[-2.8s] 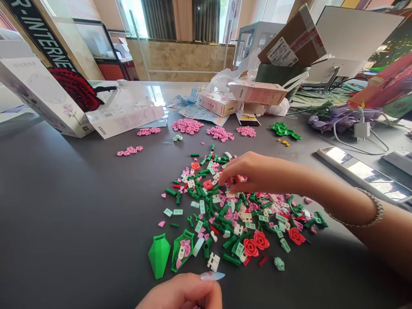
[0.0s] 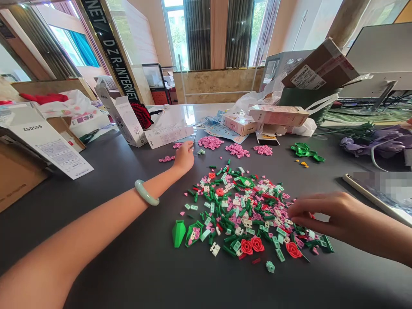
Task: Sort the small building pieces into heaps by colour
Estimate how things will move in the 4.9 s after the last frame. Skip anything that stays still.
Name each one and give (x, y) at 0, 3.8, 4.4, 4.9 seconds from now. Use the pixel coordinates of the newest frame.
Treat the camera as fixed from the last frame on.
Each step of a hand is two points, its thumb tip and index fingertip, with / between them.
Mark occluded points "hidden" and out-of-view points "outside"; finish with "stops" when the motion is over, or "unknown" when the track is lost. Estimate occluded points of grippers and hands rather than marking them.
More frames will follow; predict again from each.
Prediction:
left hand: (198, 146)/(196, 142) (204, 202)/(213, 175) (208, 194)/(214, 177) (201, 182)/(203, 179)

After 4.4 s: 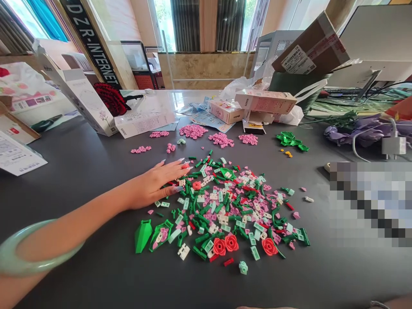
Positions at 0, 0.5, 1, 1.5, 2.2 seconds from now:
left hand: (180, 190)/(191, 170) (171, 177)/(174, 173) (168, 176)/(168, 175) (167, 179)/(169, 170) (169, 179)/(175, 177)

